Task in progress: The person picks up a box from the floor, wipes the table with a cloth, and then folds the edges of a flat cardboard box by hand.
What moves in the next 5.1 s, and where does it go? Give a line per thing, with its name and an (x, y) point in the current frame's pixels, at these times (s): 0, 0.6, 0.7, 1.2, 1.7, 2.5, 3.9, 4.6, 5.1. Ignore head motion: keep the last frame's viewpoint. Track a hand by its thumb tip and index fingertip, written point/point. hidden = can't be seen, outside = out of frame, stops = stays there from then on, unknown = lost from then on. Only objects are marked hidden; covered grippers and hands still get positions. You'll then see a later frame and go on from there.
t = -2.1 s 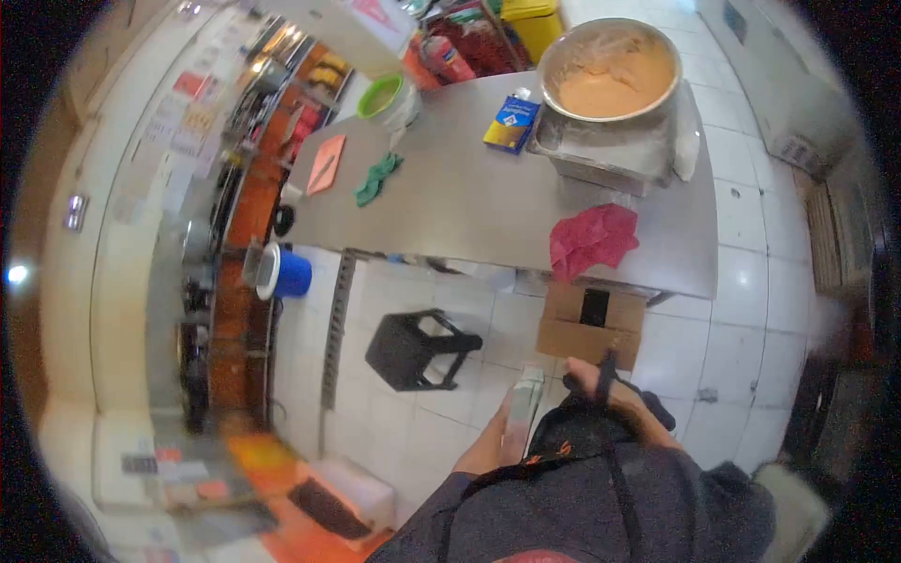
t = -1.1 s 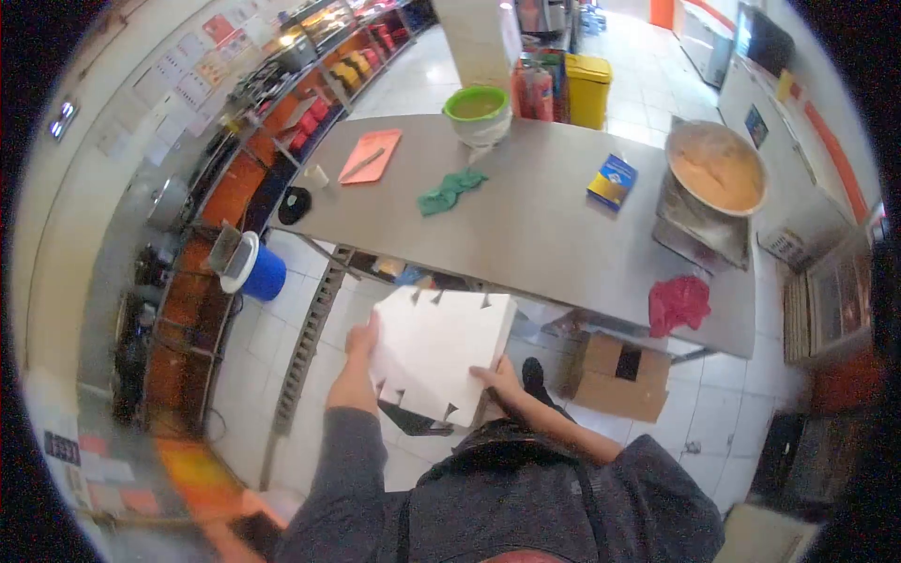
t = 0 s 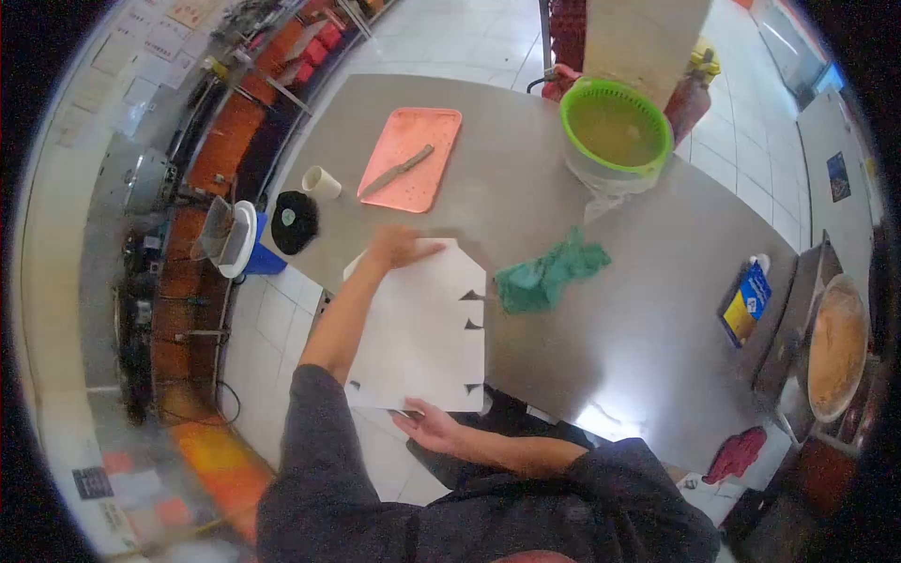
stack of flat white cardboard box blanks: (418, 327) (427, 315) (429, 315) (416, 306) (418, 312) (415, 278) (411, 279) (413, 269) (410, 271)
pink tray with a knife: (411, 159) (409, 156) (412, 158) (427, 126) (698, 261) (718, 275) stops
green cloth: (549, 274) (549, 274) (549, 274) (549, 274) (549, 274) (556, 278) (397, 109) stops
left hand: (439, 249)/(416, 246) (379, 356)/(358, 364) (378, 354)/(358, 367) (373, 346)/(366, 369) (388, 351)/(389, 365) (381, 329)/(368, 343) (379, 293)/(353, 297) (394, 300)/(369, 296) (508, 431)/(504, 419)
right hand: (414, 396)/(404, 400) (431, 189)/(437, 193) (429, 200)/(435, 199) (459, 167)/(466, 171) (704, 339)/(700, 341) (542, 286)/(573, 261) (474, 161)/(487, 143) (568, 359)/(588, 349) (542, 454)/(555, 448)

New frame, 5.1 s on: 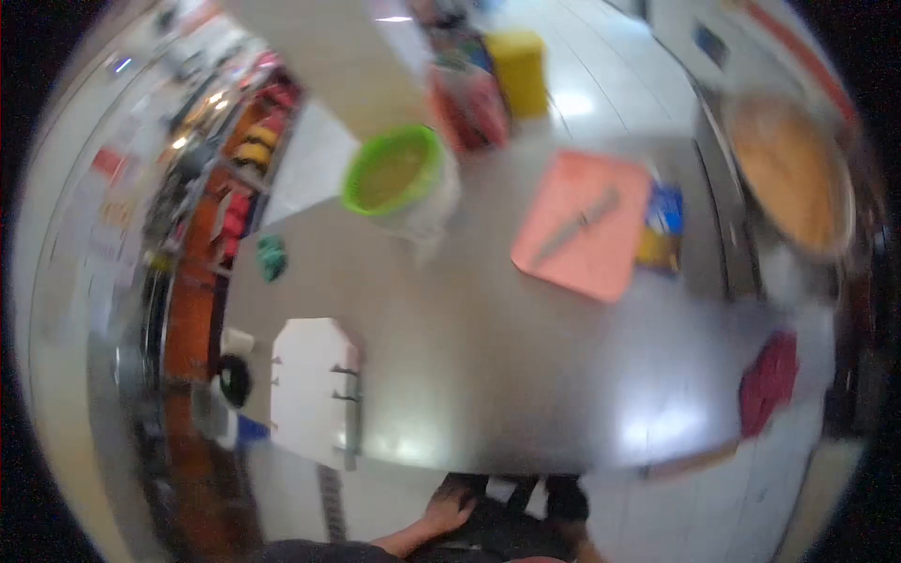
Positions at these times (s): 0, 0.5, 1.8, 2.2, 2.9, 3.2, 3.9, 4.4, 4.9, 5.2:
stack of flat white cardboard box blanks: (313, 387) (313, 387) (313, 387) (313, 387) (313, 387) (317, 388) (318, 378) (320, 383) (322, 368) (319, 372)
left hand: (474, 500)/(469, 490) (501, 512)/(486, 508) (528, 456)/(527, 456) (442, 488)/(435, 464) (340, 469)/(335, 464) (316, 456)/(279, 441) (324, 443)/(295, 424) (328, 450)/(297, 424) (330, 430)/(304, 418) (321, 436)/(302, 420)
right hand: (553, 505)/(569, 493) (564, 506)/(586, 518) (588, 455)/(600, 450) (598, 458)/(613, 445) (567, 469)/(599, 467) (572, 469)/(600, 461) (578, 467)/(603, 461) (584, 459)/(608, 458) stops

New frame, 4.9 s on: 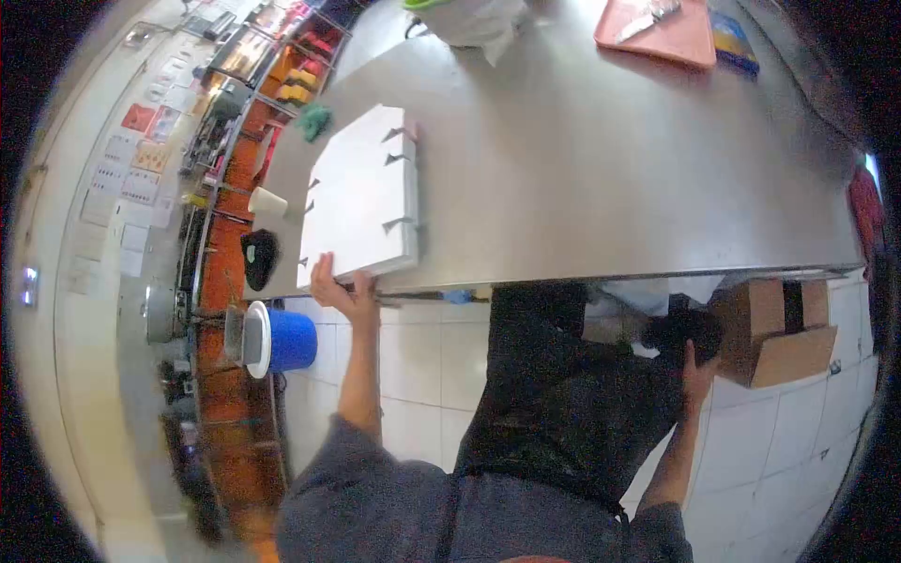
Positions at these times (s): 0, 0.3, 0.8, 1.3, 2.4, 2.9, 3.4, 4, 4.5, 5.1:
left hand: (362, 270)/(329, 254) (348, 276)/(325, 258) (350, 276)/(328, 258) (346, 279)/(325, 259) (311, 228)/(314, 219) (340, 274)/(332, 252) (337, 260)/(334, 245) (337, 249)/(334, 243) stops
right hand: (688, 341)/(714, 338) (687, 342)/(715, 342) (723, 334)/(755, 332) (673, 212)/(691, 190) (680, 179)/(694, 185) (678, 179)/(689, 183) (687, 177)/(698, 183) stops

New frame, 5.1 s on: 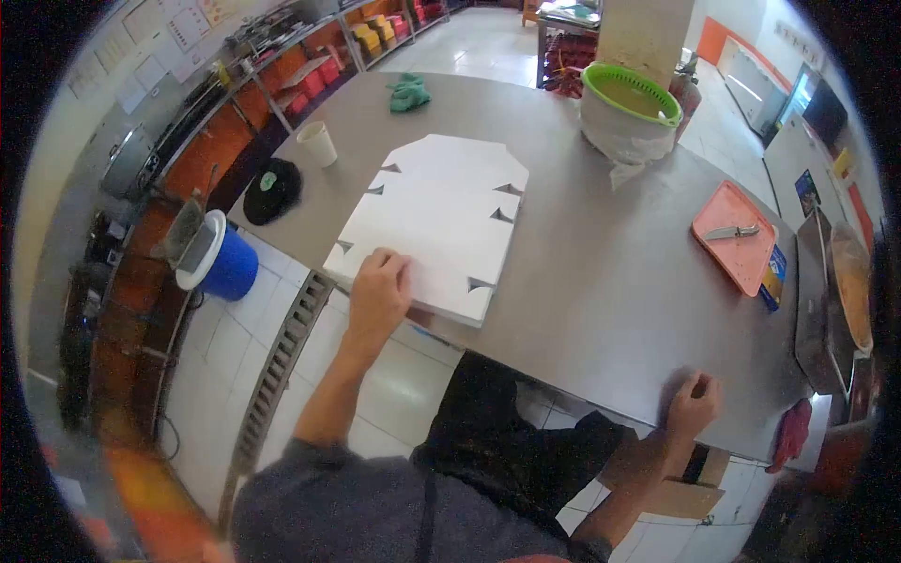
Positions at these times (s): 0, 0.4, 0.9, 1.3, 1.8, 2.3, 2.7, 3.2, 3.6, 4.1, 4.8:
left hand: (405, 264)/(407, 256) (406, 256)/(403, 254) (398, 259)/(399, 252) (404, 258)/(401, 251) (407, 256)/(406, 252) (400, 253)/(399, 251) (406, 257)/(405, 254) (391, 265)/(395, 261) (375, 297)/(374, 292) (379, 319)/(374, 301) (412, 292)/(408, 267)

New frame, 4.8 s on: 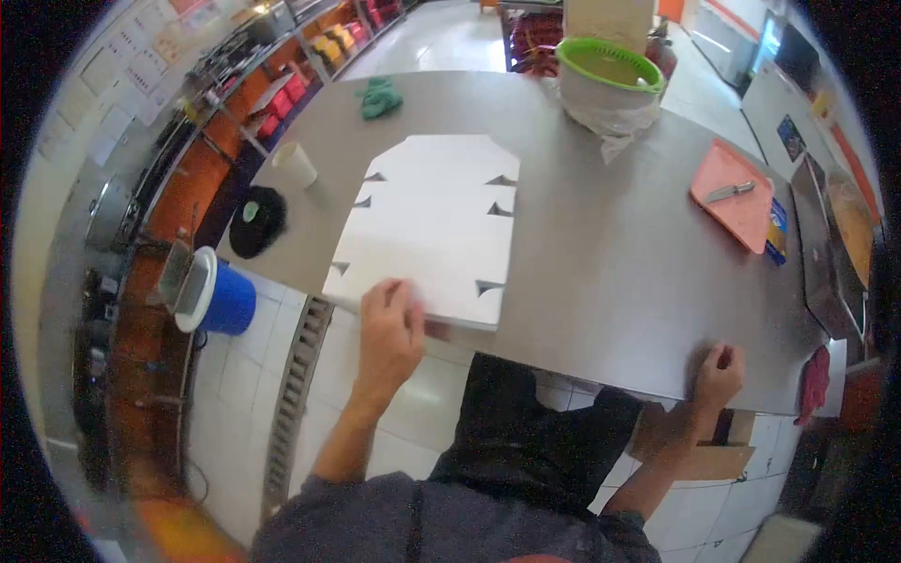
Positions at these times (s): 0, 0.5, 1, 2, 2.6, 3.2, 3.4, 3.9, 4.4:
left hand: (420, 306)/(411, 280) (405, 282)/(403, 280) (416, 296)/(398, 270) (404, 286)/(403, 287) (410, 292)/(400, 293) (401, 280)/(390, 285) (403, 282)/(391, 293) (402, 287)/(400, 280) (405, 288)/(406, 285)

